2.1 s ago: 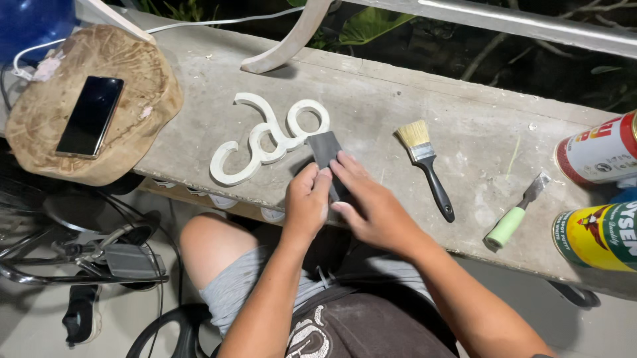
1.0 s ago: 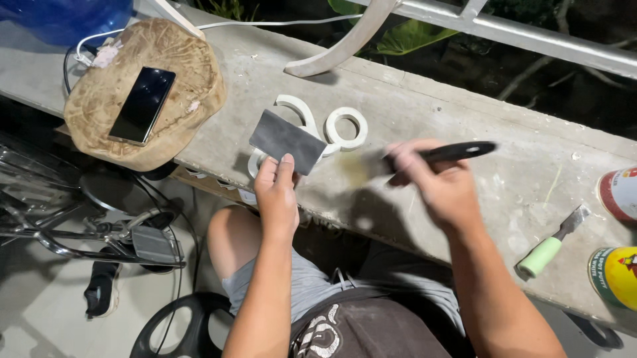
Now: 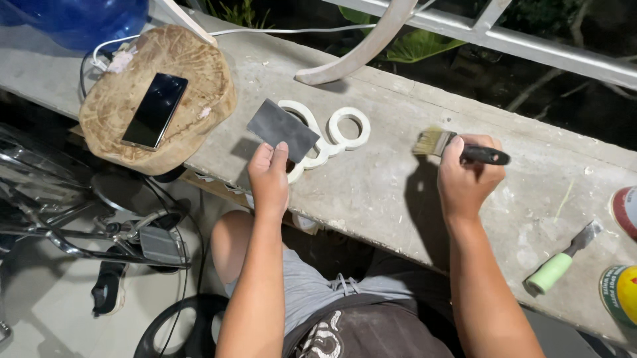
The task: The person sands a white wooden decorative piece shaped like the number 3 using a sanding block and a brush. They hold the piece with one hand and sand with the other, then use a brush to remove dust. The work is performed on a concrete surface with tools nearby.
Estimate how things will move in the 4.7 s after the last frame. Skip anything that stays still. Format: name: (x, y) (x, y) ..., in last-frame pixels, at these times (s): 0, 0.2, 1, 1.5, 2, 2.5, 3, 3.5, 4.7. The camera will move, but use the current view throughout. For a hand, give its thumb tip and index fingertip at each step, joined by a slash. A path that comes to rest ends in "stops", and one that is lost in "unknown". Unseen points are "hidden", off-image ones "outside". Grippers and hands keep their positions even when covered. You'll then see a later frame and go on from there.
white wooden letter cutout: (310, 144) (310, 144) (310, 144) (310, 144) (310, 144) (309, 150) (309, 135) (342, 171) (257, 153)
dark gray sandpaper: (284, 130) (288, 134) (314, 143) (310, 145) (309, 144) (356, 161) (309, 111) (311, 126) (186, 115)
paintbrush with black handle: (460, 149) (371, 188) (443, 195) (428, 142) (392, 165) (427, 159) (464, 148) (407, 145) (417, 146)
left hand: (281, 146)/(286, 154) (287, 148)/(290, 156) (308, 156)/(302, 167) (303, 159)/(300, 165) (301, 157)/(298, 166) (341, 169)/(338, 165) (322, 137)/(324, 144) (316, 143)/(322, 149) (212, 132)/(226, 146)
right hand: (459, 139)/(456, 142) (357, 191)/(361, 193) (427, 196)/(422, 200) (426, 131)/(421, 134) (384, 166)/(387, 160) (421, 154)/(422, 152) (466, 137)/(464, 135) (392, 141)/(397, 135) (408, 136)/(401, 142)

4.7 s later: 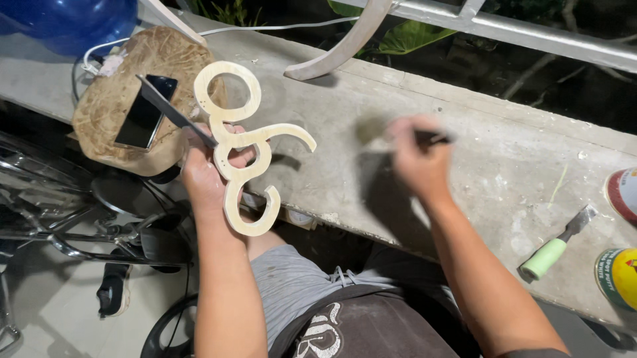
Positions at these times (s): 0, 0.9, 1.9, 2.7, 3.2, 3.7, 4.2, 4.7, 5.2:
white wooden letter cutout: (246, 147) (354, 170) (340, 166) stops
dark gray sandpaper: (171, 111) (406, 176) (367, 152) (363, 172) (376, 139) (393, 147) (368, 171) (355, 174) (349, 158)
paintbrush with black handle: (403, 133) (459, 165) (459, 159) stops
left hand: (198, 128)/(213, 141) (381, 178)/(378, 180) (368, 186)/(359, 174) (351, 177)/(344, 145) (354, 136)/(350, 135) (362, 177)/(348, 164) (353, 200)/(337, 173) (352, 206)/(328, 168) (351, 205)/(328, 168)
right hand: (395, 124)/(389, 130) (471, 184)/(449, 168) (368, 160)/(379, 131) (384, 166)/(363, 182) (396, 149)/(398, 133) (396, 149)/(399, 137) (352, 183)/(357, 164) (360, 181)/(352, 176) (351, 169)/(347, 166)

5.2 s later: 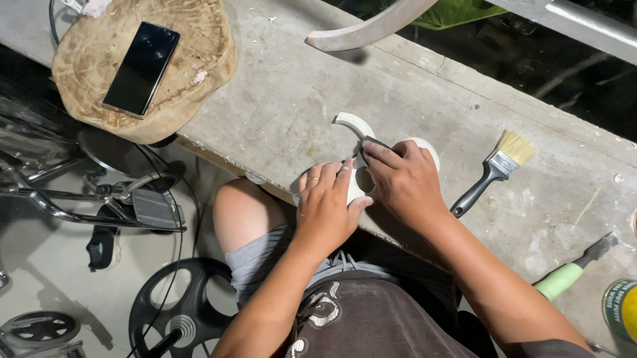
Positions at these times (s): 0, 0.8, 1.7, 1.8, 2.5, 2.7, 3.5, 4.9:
dark gray sandpaper: (373, 152) (368, 154) (382, 167) (379, 162) (376, 168) (362, 154) (370, 154) (364, 141)
right hand: (374, 164)/(369, 160) (371, 164)/(366, 165) (384, 182)/(381, 181) (380, 176)/(377, 177) (382, 178)/(376, 179) (369, 168)/(364, 167) (378, 165)/(375, 167) (369, 161)/(365, 137)

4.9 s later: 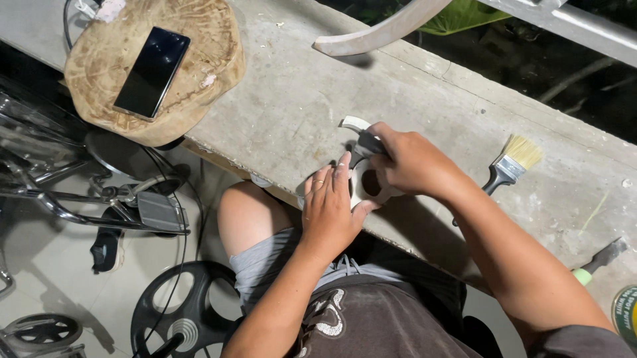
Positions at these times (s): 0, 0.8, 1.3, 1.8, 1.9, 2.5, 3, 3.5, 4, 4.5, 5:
dark gray sandpaper: (370, 144) (380, 151) (364, 157) (378, 183) (385, 190) (376, 178) (383, 190) (372, 170) (380, 187) (380, 184) (371, 160)
left hand: (375, 211)/(346, 154) (371, 212)/(347, 156) (363, 212)/(347, 156) (374, 215)/(350, 159) (374, 216)/(352, 159) (374, 209)/(353, 165) stops
right hand: (375, 164)/(371, 140) (391, 177)/(382, 153) (378, 171)/(368, 156) (391, 196)/(382, 179) (400, 202)/(389, 187) (392, 185)/(377, 174) (401, 199)/(385, 190) (383, 176)/(370, 169) (392, 198)/(376, 188) (395, 194)/(379, 186) (385, 166)/(373, 161)

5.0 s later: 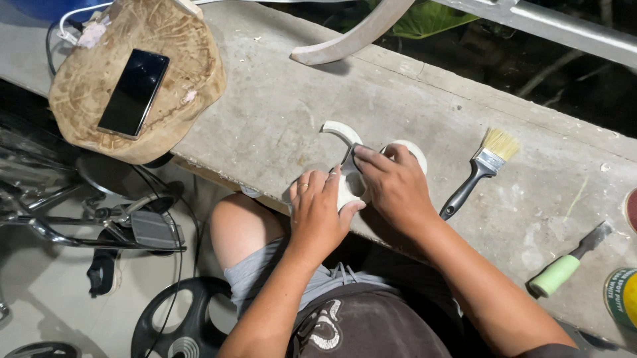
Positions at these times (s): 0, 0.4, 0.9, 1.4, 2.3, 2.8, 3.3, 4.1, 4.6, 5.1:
dark gray sandpaper: (353, 162) (353, 161) (359, 180) (378, 195) (377, 192) (388, 194) (361, 196) (349, 196) (362, 204) (343, 187)
left hand: (361, 211)/(337, 169) (362, 209)/(337, 170) (361, 208)/(337, 167) (362, 209)/(339, 169) (361, 208)/(337, 168) (353, 217)/(338, 168) (346, 220)/(338, 169) (343, 223)/(329, 171) (364, 225)/(340, 181) (353, 221)/(327, 167)
right hand: (367, 167)/(355, 163) (367, 165)/(356, 162) (376, 186)/(359, 177) (392, 200)/(374, 194) (393, 197)/(377, 195) (401, 198)/(384, 197) (372, 202)/(358, 198) (353, 213)/(346, 194) (367, 223)/(358, 200) (348, 200)/(341, 183)

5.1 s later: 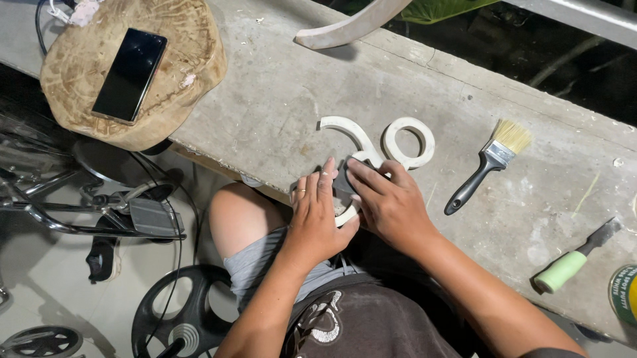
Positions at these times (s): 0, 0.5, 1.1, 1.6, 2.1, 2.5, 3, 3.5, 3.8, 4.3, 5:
dark gray sandpaper: (346, 179) (355, 192) (347, 176) (348, 183) (355, 196) (351, 194) (346, 156) (347, 173) (345, 162) (371, 161) (368, 161)
right hand: (351, 192)/(345, 174) (363, 210)/(356, 189) (346, 188)/(338, 171) (355, 196)/(347, 178) (363, 211)/(358, 195) (361, 208)/(355, 190) (355, 168)/(349, 152) (353, 188)/(349, 171) (353, 174)/(349, 158) (382, 174)/(373, 165) (380, 176)/(370, 164)

